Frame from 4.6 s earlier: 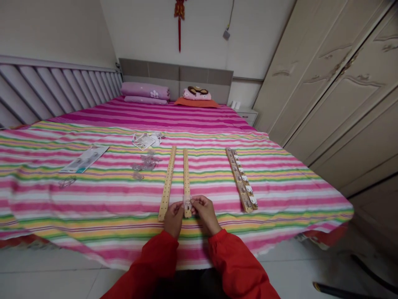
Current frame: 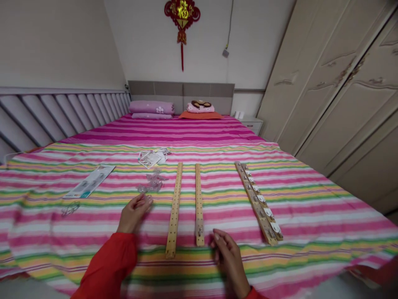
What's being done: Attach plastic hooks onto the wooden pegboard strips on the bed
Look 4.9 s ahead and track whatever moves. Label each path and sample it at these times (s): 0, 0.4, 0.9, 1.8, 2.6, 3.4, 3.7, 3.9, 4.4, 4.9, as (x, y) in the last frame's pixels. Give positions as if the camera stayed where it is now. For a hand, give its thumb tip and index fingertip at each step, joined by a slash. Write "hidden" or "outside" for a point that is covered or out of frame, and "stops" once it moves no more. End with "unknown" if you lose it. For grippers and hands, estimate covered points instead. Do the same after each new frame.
clear plastic adhesive hook: (144, 200) (187, 221) (207, 237) (204, 217) (205, 219) (203, 208) (200, 209) (200, 210) stops
left hand: (152, 200)/(146, 194) (181, 224)/(190, 209) (203, 229)/(210, 231) (206, 215)/(201, 212) (203, 221)/(202, 210) (203, 207)/(199, 206) (201, 206)/(198, 206) (199, 207)/(197, 208) (196, 209)/(195, 207) (196, 212)/(200, 205)
right hand: (216, 234)/(212, 231) (209, 228)/(206, 228) (213, 228)/(207, 229) (207, 216)/(206, 217) (210, 217)/(207, 200) (206, 203)/(207, 204) (203, 202)/(204, 204) (203, 204)/(204, 206) (203, 205)/(203, 207) (203, 207)/(200, 201)

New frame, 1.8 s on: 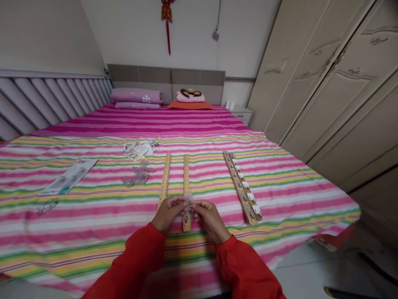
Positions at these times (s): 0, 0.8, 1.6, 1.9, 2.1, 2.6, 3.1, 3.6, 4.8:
clear plastic adhesive hook: (188, 205) (190, 207) (188, 197) (186, 198) (186, 199) stops
left hand: (190, 203)/(187, 201) (188, 209)/(188, 198) (189, 196)/(185, 195) (187, 196)/(185, 195) (186, 196)/(184, 197) (183, 199)/(183, 197) (184, 201)/(187, 194) (185, 202)/(188, 194) (143, 178)/(140, 182)
right hand: (192, 204)/(192, 205) (194, 205)/(192, 189) (192, 192)/(193, 193) (189, 191)/(191, 193) (190, 193)/(190, 195) (190, 194)/(190, 196) (190, 196)/(187, 191) (191, 197)/(184, 191) (193, 195)/(191, 191)

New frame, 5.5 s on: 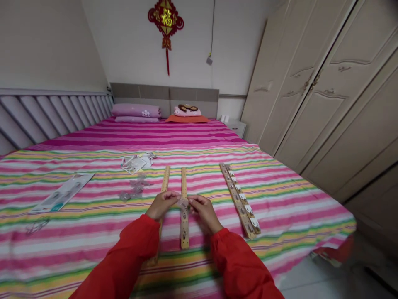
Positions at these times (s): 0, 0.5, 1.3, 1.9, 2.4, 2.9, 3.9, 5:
left hand: (183, 198)/(181, 197) (186, 192)/(184, 191) (185, 201)/(183, 199) (183, 203)/(181, 197) (183, 203)/(186, 197) (183, 204)/(185, 198) (150, 186)/(152, 184) (162, 184)/(159, 185)

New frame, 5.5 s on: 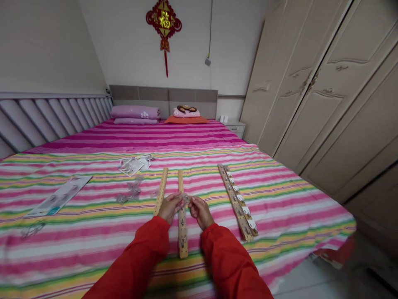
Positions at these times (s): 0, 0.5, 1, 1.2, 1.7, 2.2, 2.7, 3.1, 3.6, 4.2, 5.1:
clear plastic adhesive hook: (185, 200) (187, 202) (189, 202) (187, 201) (189, 204) (182, 190) (181, 193) stops
left hand: (182, 197)/(181, 193) (188, 201)/(183, 196) (190, 199)/(189, 195) (184, 193)/(184, 192) (190, 203)/(188, 203) (183, 189)/(180, 189) (180, 193)/(178, 195) (179, 194)/(178, 195) (178, 196)/(178, 189) (181, 195)/(183, 190) (155, 198)/(156, 189)
right hand: (192, 197)/(189, 199) (192, 199)/(191, 202) (193, 198)/(192, 203) (193, 198)/(193, 202) (193, 198)/(193, 202) (187, 189)/(187, 190) (183, 191)/(185, 193) (184, 192)/(185, 194) (183, 193)/(185, 193) (183, 193)/(179, 189) (187, 188)/(186, 187)

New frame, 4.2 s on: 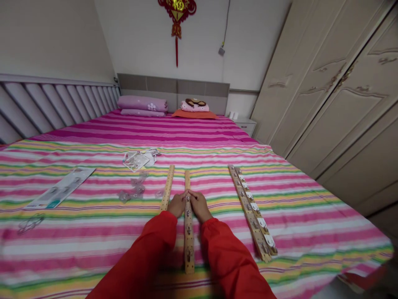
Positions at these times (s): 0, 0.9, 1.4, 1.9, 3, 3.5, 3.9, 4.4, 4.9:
clear plastic adhesive hook: (159, 194) (159, 194) (158, 193) (165, 210) (174, 204) (187, 193) (188, 184) stops
left hand: (188, 197)/(189, 191) (159, 198)/(161, 188) (161, 191)/(162, 190) (163, 210)/(167, 198) (168, 203)/(177, 197) (183, 188)/(190, 190) (189, 182)/(188, 183) (188, 186)/(186, 185) (188, 187)/(187, 185)
right hand: (190, 195)/(186, 190) (195, 190)/(194, 188) (196, 193)/(195, 191) (177, 220)/(200, 198) (183, 211)/(188, 204) (191, 187)/(191, 192) (191, 178)/(192, 180) (189, 183)/(190, 182) (190, 183)/(191, 184)

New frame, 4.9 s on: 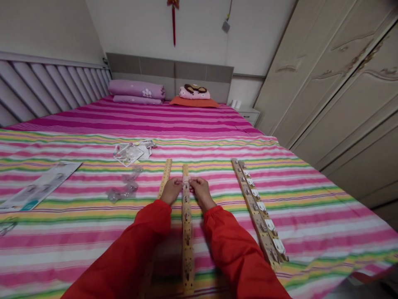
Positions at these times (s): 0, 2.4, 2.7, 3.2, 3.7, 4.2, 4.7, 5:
clear plastic adhesive hook: (186, 183) (186, 195) stops
clear plastic adhesive hook: hidden hidden hidden (122, 193) (122, 193) (121, 195) (148, 188) (175, 187)
left hand: (186, 184)/(186, 182) (164, 191)/(164, 186) (123, 202)/(129, 194) (126, 194)/(124, 194) (120, 190)/(116, 192) (120, 189)/(121, 189) (148, 184)/(144, 185) (175, 187)/(172, 183)
right hand: (189, 180)/(190, 180) (192, 198)/(190, 203) (194, 199)/(189, 199) (194, 198)/(191, 199) (194, 199)/(191, 198) (194, 200)/(192, 198) (196, 198)/(195, 198) (199, 194)/(196, 191)

